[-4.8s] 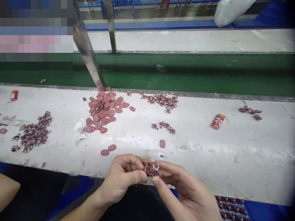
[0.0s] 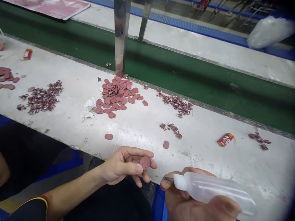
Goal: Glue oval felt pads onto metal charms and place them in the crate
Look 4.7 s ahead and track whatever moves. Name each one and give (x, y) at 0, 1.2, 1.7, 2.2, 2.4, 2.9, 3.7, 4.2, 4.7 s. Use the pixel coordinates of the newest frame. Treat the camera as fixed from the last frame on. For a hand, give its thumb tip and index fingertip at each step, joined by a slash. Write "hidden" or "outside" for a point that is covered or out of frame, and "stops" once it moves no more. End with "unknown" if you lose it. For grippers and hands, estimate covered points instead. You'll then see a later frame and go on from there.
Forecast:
clear glue bottle with needle tip: (214, 192) (205, 190) (209, 195) (209, 199) (208, 200) (154, 151) stops
oval red felt pad: (145, 163) (150, 165) (151, 166) (150, 165) (151, 166) (135, 149) (124, 133) (127, 143) (158, 186)
metal charm: (109, 64) (109, 64) (109, 64) (109, 64) (109, 64) (109, 64) (148, 59) (188, 41) (178, 149)
left hand: (146, 170)/(153, 153) (150, 167)/(157, 162) (151, 168)/(158, 163) (149, 166)/(156, 161) (149, 167)/(156, 162) (135, 153)/(139, 142) (122, 135)/(127, 128) (126, 146)/(129, 137) (160, 196)/(160, 178)
right hand: (226, 190)/(192, 172) (194, 173)/(179, 178) (198, 179)/(190, 177) (195, 181)/(188, 178) (189, 180)/(181, 184) (163, 147)/(154, 151) (154, 67)/(152, 71) (182, 89)/(177, 89) unknown

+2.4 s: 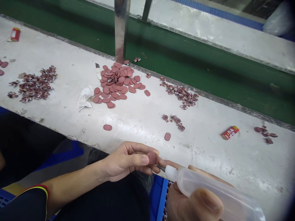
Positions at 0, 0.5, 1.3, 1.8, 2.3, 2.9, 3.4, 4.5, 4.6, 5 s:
clear glue bottle with needle tip: (216, 195) (155, 143) stops
oval red felt pad: (152, 158) (135, 140) (124, 123) (127, 134) (159, 179) (170, 198) (171, 195) (168, 189) (167, 188) (194, 207)
metal charm: (137, 60) (137, 60) (155, 44) (213, 24) (196, 131) (184, 208) (184, 204) (182, 200) (181, 199) outside
left hand: (151, 159)/(158, 154) (136, 144)/(140, 132) (121, 124)/(127, 118) (125, 136)/(129, 127) (162, 189)/(162, 170) (170, 208)/(165, 189) (172, 201)/(167, 201) (166, 194)/(163, 196) (166, 192)/(163, 195) (175, 191)/(177, 184)
right hand: (197, 175)/(186, 177) (165, 138)/(155, 142) (159, 49)/(157, 54) (193, 72)/(187, 72) unknown

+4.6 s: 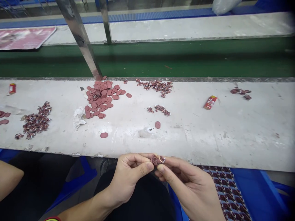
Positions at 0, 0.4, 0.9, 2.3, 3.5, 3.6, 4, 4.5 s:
clear glue bottle with needle tip: (147, 132) (147, 132) (147, 132) (147, 132) (164, 140) stops
oval red felt pad: (156, 161) (192, 175) outside hidden hidden hidden hidden hidden
metal charm: (159, 160) (195, 174) outside hidden hidden hidden hidden hidden
oval red felt pad: (158, 125) (158, 125) hidden (165, 174) (133, 143) stops
left hand: (155, 164)/(154, 167) (168, 165)/(171, 159) (165, 148)/(169, 143) (172, 174)/(170, 164) (132, 143)/(137, 138) stops
right hand: (158, 167)/(157, 162) (192, 176)/(190, 171) outside (218, 205)/(201, 201) (154, 132)/(156, 138) (153, 133)/(156, 137) (153, 134)/(156, 135) (158, 138)/(158, 137)

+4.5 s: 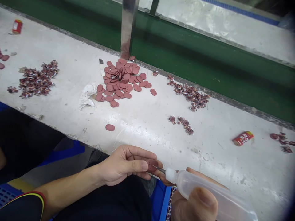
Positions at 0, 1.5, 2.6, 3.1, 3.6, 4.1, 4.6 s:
clear glue bottle with needle tip: (213, 196) (220, 192) (162, 151) stops
oval red felt pad: (152, 165) (149, 162) (134, 155) (145, 166) (143, 172) (148, 171) (151, 177)
metal charm: (172, 120) (172, 120) (179, 119) (170, 138) (152, 173) (155, 169) (158, 174)
left hand: (151, 164)/(156, 158) (148, 161)/(154, 155) (134, 155)/(139, 148) (145, 172)/(150, 157) (143, 185)/(143, 170) (146, 176)/(145, 177) (149, 182)/(147, 183)
right hand: (198, 179)/(191, 171) (218, 178)/(190, 169) (176, 121)/(181, 123) unknown

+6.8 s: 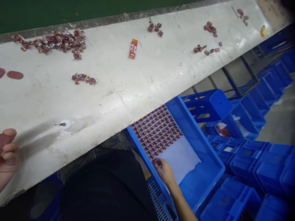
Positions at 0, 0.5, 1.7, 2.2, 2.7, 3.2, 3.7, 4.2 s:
clear glue bottle with needle tip: (73, 125) (73, 125) (40, 147) (16, 156) (7, 161) outside hidden outside
right hand: (153, 161)/(154, 159) (141, 138)/(136, 145) outside/(36, 144) outside/(25, 151) outside/(24, 154) outside/(29, 151) outside/(24, 155) (2, 140)/(36, 142)

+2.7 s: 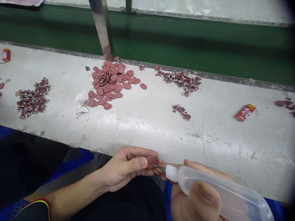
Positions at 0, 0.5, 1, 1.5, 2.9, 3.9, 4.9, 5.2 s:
clear glue bottle with needle tip: (220, 193) (223, 194) (219, 198) (228, 195) (201, 151) stops
oval red felt pad: (153, 162) (151, 161) (151, 162) (150, 163) (125, 142) (121, 140) (133, 149) (132, 149)
metal charm: hidden hidden hidden hidden (160, 128) (144, 123) (136, 150) (136, 149)
left hand: (149, 160)/(156, 154) (148, 158)/(156, 153) (148, 159)/(155, 155) (146, 159)/(155, 155) (123, 140)/(130, 136) (119, 138)/(126, 134) (131, 153)/(134, 141) (131, 151)/(129, 151)
right hand: (196, 166)/(189, 174) (203, 170)/(191, 174) (198, 171)/(187, 174) (214, 172)/(193, 169) (158, 132)/(159, 122) (140, 122)/(145, 127) (139, 152)/(139, 147) (139, 153)/(139, 145)

